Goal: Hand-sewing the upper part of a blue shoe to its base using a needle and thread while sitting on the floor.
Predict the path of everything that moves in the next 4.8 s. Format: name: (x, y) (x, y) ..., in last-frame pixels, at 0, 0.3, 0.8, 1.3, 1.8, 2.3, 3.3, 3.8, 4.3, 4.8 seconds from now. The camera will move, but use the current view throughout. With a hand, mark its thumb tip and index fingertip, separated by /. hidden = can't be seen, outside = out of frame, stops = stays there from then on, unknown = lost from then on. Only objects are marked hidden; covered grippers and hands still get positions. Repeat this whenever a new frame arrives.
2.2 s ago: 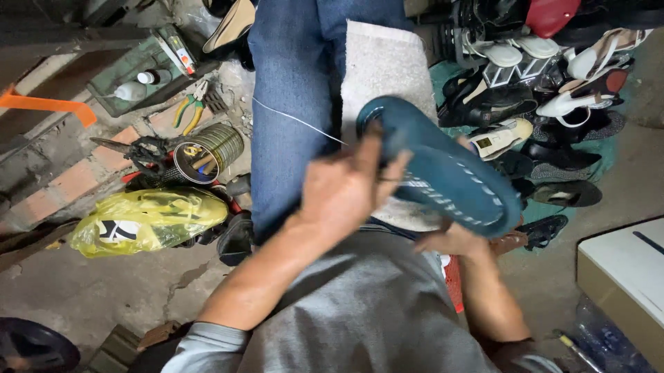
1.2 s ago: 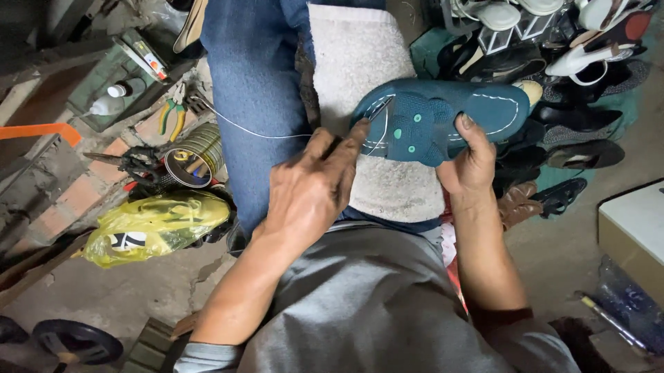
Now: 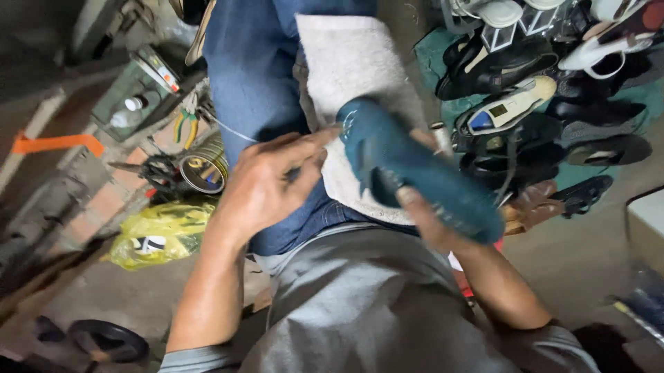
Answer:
blue slipper with white stitching: (415, 169) (362, 212) (331, 226) (329, 183) (340, 181) (344, 179) (333, 160) (362, 153) (403, 181) (414, 187)
sewing awl: (295, 173) (288, 183) hidden hidden hidden (254, 167) (288, 154) (310, 120) (367, 155) (372, 160)
white thread: (237, 133) (424, 223) (387, 261) (329, 134) (342, 140) (290, 152) (272, 133) (337, 118) (258, 135) (260, 133)
left hand: (317, 161)/(337, 147) (313, 160)/(339, 149) (302, 171)/(317, 176) (285, 158)/(299, 137) (312, 166)/(318, 145) (287, 173)/(243, 178) (298, 161)/(297, 163) (332, 111)/(316, 103) (351, 153)/(361, 156) (375, 160)/(375, 160)
right hand: (396, 188)/(406, 138) (358, 233)/(349, 174) (393, 219)/(386, 207) (351, 145)/(354, 140) (357, 145)/(346, 133) (365, 155)/(346, 137) (331, 159)/(340, 109) (378, 143)/(371, 119) (417, 176)/(413, 149) (420, 189)/(413, 154)

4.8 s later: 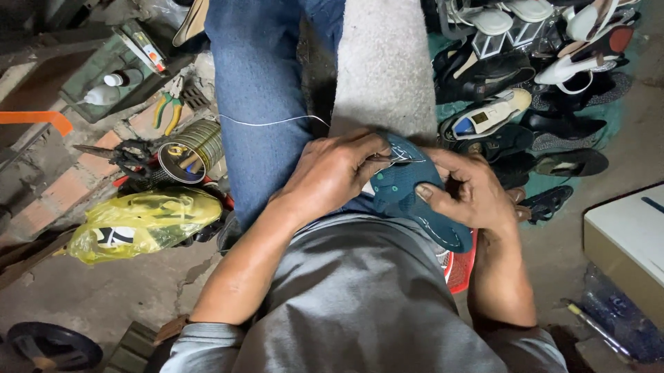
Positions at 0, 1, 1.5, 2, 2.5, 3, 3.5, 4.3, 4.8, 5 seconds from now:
blue slipper with white stitching: (417, 191) (366, 152) (330, 163) (344, 151) (355, 156) (383, 161) (411, 166) (453, 131) (456, 123) (454, 122)
sewing awl: (382, 161) (199, 170) (249, 173) (320, 149) (326, 153) (307, 150) (287, 145) (374, 163) (397, 121) (402, 118)
white thread: (280, 122) (298, 134) (254, 128) (218, 103) (238, 106) (312, 132) stops
left hand: (385, 161)/(384, 161) (241, 159)/(239, 152) (249, 161)/(244, 132) (312, 141)/(321, 141) (323, 144)/(329, 149) (356, 155)/(342, 115) (318, 146)/(302, 111) (353, 188)/(354, 177) (360, 143)/(389, 122) (368, 131)/(383, 130)
right hand: (419, 193)/(415, 160) (362, 147)/(370, 129) (449, 131)/(455, 147) (392, 158)/(386, 141) (392, 187)/(384, 182) (400, 194)/(404, 150) (358, 196)/(461, 140) (490, 127)/(480, 109) (492, 116)/(484, 108) (489, 116)/(480, 104)

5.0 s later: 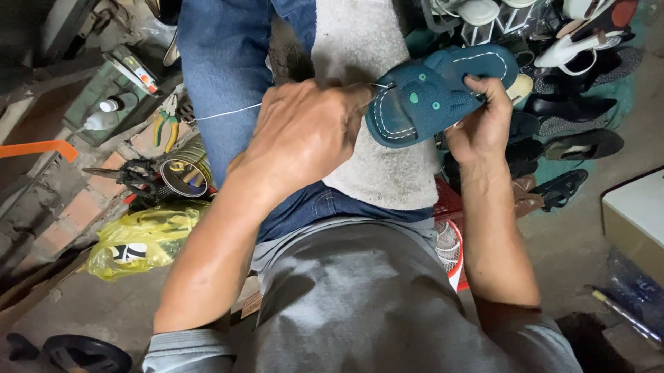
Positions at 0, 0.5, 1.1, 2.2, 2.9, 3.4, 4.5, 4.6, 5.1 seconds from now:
blue slipper with white stitching: (440, 94) (439, 95) (441, 126) (314, 239) (324, 218) (321, 187) (322, 181) (325, 181) (321, 167)
sewing awl: (373, 95) (375, 94) hidden hidden hidden (260, 159) (211, 169) (217, 169) (242, 157)
white thread: (228, 112) (228, 112) (228, 112) (320, 221) (321, 165) (316, 135) (257, 157) (263, 146) (276, 114)
left hand: (338, 113)/(356, 111) (340, 116)/(353, 118) (326, 142)/(347, 114) (279, 189)/(288, 178) (278, 172)/(290, 165) (275, 153)/(284, 148) (231, 178)/(194, 186) (249, 172)/(212, 182) (267, 155)/(262, 132)
right hand: (476, 82)/(466, 72) (474, 83)/(466, 73) (442, 147)/(447, 127) (339, 259)/(308, 234) (344, 178)/(334, 174) (345, 143)/(332, 135) (343, 150)/(320, 139) (350, 161)/(330, 161) (390, 198)/(376, 162)

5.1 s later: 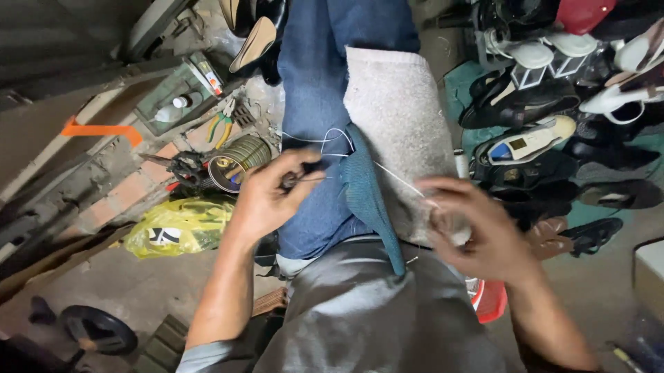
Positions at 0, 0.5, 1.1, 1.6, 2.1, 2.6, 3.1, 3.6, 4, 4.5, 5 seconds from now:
blue slipper with white stitching: (369, 199) (369, 202) (438, 201) (429, 203) (426, 206) (424, 208) (420, 207) (421, 208) (416, 209) (419, 207) (428, 200)
sewing awl: (297, 180) (287, 178) (365, 129) (366, 139) (362, 151) (370, 147) (363, 145) (360, 146) (361, 150) (374, 142) (369, 138)
white thread: (334, 145) (320, 168) (278, 152) (286, 172) (264, 170) (283, 180) (285, 175) (371, 135) (366, 142) (390, 138) (383, 135)
left hand: (320, 181)/(318, 159) (305, 177)/(300, 184) (366, 141)/(371, 127) (363, 151)/(382, 125) (367, 138)/(376, 126) (378, 147)/(390, 126) (372, 154)/(387, 128) (357, 155)/(376, 138) (350, 160)/(364, 148) (367, 141)/(382, 115) (355, 143)/(370, 119)
right hand: (431, 237)/(423, 202) (394, 227)/(373, 233) (421, 248)/(487, 185) (407, 249)/(478, 189) (408, 249)/(473, 192) (406, 250)/(465, 199) (407, 251)/(457, 198) (409, 252)/(456, 201) (410, 253)/(451, 201) (415, 251)/(455, 202) (425, 251)/(474, 192)

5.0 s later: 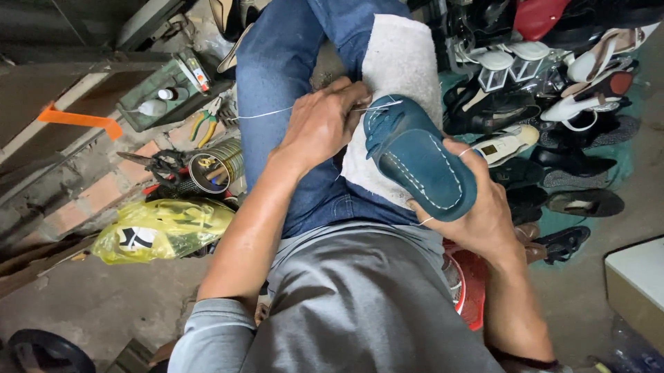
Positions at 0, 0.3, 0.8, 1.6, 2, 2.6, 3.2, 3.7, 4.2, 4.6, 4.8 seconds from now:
blue slipper with white stitching: (418, 157) (419, 159) (419, 162) (417, 161) (415, 160) (420, 161) (416, 161) (422, 158) (406, 161) (360, 174) (352, 177)
sewing awl: (365, 109) (362, 113) (347, 133) (342, 120) (354, 118) (360, 117) (346, 120) (361, 117) (332, 113) (195, 153) (199, 168)
white thread: (378, 106) (277, 115) (288, 124) (376, 119) (285, 122) (291, 121) (372, 118) (379, 112) (356, 112) (283, 136) (277, 142)
left hand: (353, 113)/(367, 91) (369, 118)/(376, 104) (344, 141)/(352, 136) (345, 126)/(351, 119) (366, 127)/(375, 107) (380, 122)/(385, 113) (345, 130)/(351, 121) (360, 126)/(353, 118) (324, 123)/(336, 115) (207, 153)/(209, 139) (214, 156)/(217, 153)
right hand: (416, 210)/(456, 143) (413, 206)/(458, 141) (412, 208)/(448, 144) (413, 208)/(447, 142) (410, 211)/(443, 143) (414, 211)/(448, 147) (412, 208)/(444, 145) (417, 203)/(446, 145) (398, 205)/(428, 152) (389, 214)/(382, 169) (429, 198)/(442, 190)

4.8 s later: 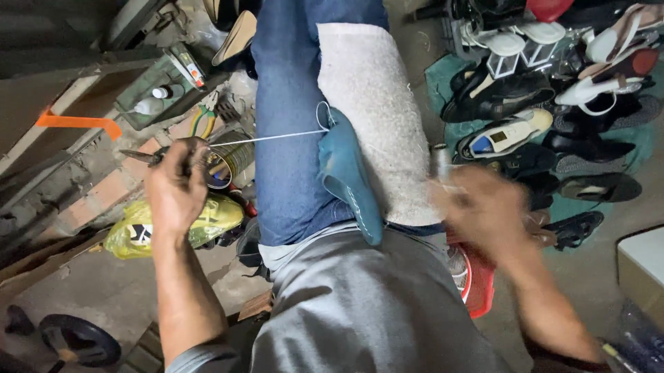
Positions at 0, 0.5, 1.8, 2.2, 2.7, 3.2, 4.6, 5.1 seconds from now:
blue slipper with white stitching: (349, 176) (349, 176) (348, 174) (350, 169) (336, 180) (372, 177) (320, 218) (258, 188)
sewing awl: (189, 166) hidden (329, 146) (328, 136) (299, 153) (320, 153) hidden hidden
white thread: (270, 137) (300, 133) (271, 132) (267, 130) (250, 137) (258, 139) (361, 281) (413, 172)
left hand: (204, 152)/(207, 149) (260, 148)/(269, 151) (320, 147)/(328, 149) (319, 144)/(323, 146) (298, 158)/(308, 146) (328, 161)/(336, 169) (305, 208)/(318, 177) (296, 244)/(313, 210)
right hand: (433, 193)/(447, 184) (460, 147)/(471, 152) (365, 250)/(393, 226) (368, 228)/(380, 200) (353, 211)/(363, 203) (399, 192)/(404, 196) outside (409, 222)/(428, 205)

